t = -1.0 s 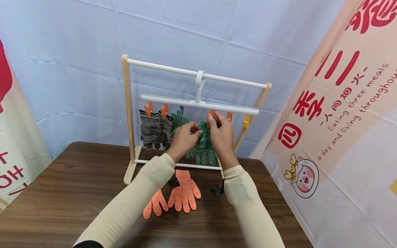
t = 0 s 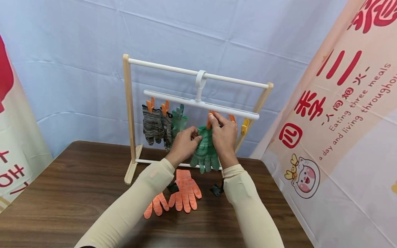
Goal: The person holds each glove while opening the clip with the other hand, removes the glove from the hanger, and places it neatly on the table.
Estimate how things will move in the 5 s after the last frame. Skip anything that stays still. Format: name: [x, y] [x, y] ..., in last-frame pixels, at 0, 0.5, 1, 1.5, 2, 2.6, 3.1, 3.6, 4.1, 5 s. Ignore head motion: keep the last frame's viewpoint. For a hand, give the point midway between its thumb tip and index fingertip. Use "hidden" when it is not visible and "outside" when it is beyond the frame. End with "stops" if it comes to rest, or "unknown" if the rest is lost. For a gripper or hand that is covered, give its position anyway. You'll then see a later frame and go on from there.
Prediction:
green striped knit glove: [205, 150] [206, 159] [211, 169] [213, 179] [214, 184] [212, 186] [211, 186] [209, 187] [209, 189] [211, 192]
left hand: [205, 137] [208, 146] [214, 156] [220, 164] [220, 170] [215, 171] [213, 172] [209, 173] [209, 175] [206, 178]

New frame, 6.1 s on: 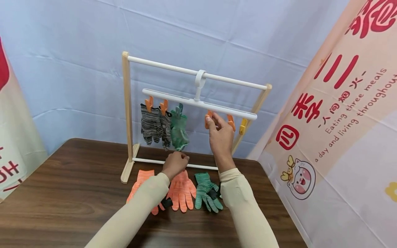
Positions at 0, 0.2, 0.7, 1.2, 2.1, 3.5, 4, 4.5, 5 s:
left hand: [193, 162] [186, 161] [176, 139] [178, 125] [179, 122] [178, 123] [177, 124] [180, 124] [182, 126]
right hand: [214, 114] [215, 115] [214, 115] [214, 115] [214, 115] [214, 115] [214, 116] [213, 121] [208, 127]

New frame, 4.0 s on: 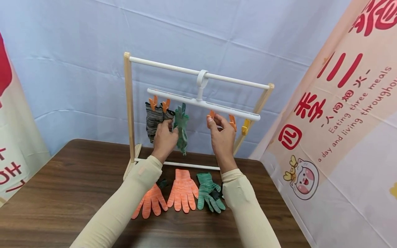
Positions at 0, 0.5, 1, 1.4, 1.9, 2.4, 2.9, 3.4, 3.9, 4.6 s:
light green knit glove: [181, 131] [184, 131] [185, 132] [184, 131] [184, 132] [184, 133] [184, 135] [184, 138] [183, 139] [181, 144]
left hand: [179, 124] [182, 124] [184, 126] [184, 125] [185, 127] [185, 128] [185, 127] [182, 126] [182, 127] [182, 131]
right hand: [216, 116] [215, 120] [210, 127] [202, 124] [192, 113] [188, 109] stops

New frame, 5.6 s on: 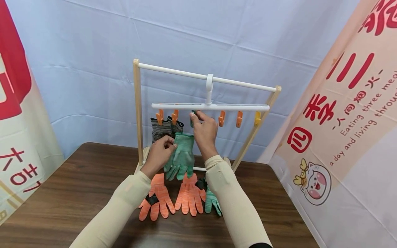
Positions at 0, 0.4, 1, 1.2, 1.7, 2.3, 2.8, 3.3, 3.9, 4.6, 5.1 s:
light green knit glove: [181, 156] [178, 158] [173, 159] [170, 159] [166, 158] [160, 158] [157, 158] [152, 157] [145, 159] [138, 160] [134, 160]
left hand: [182, 144] [178, 145] [172, 145] [169, 146] [165, 145] [159, 145] [156, 144] [151, 143] [145, 144] [139, 146] [133, 145]

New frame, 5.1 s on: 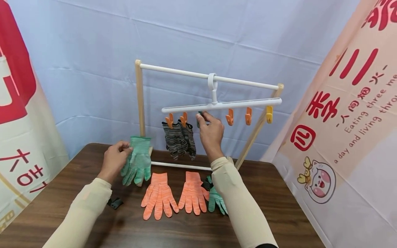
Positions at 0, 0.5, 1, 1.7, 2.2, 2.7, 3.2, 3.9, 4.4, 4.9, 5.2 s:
light green knit glove: [138, 161] [136, 161] [132, 162] [128, 165] stops
left hand: [137, 147] [131, 147] [128, 148] [125, 150] [127, 152] [127, 153] [127, 154] [127, 155] [127, 156] [126, 160] [124, 161]

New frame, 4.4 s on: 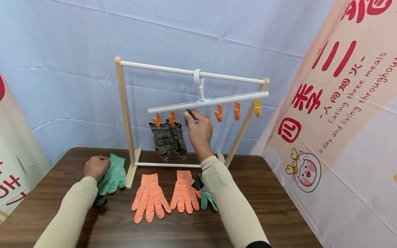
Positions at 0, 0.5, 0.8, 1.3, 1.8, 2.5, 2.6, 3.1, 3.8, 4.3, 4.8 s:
left hand: [114, 160] [114, 164] [112, 166] [110, 161] [132, 148] [165, 137] [167, 136] stops
right hand: [192, 111] [192, 110] [192, 111] [191, 111] [189, 112] [187, 112] [187, 112] [184, 114] [181, 125] [175, 120] [174, 115]

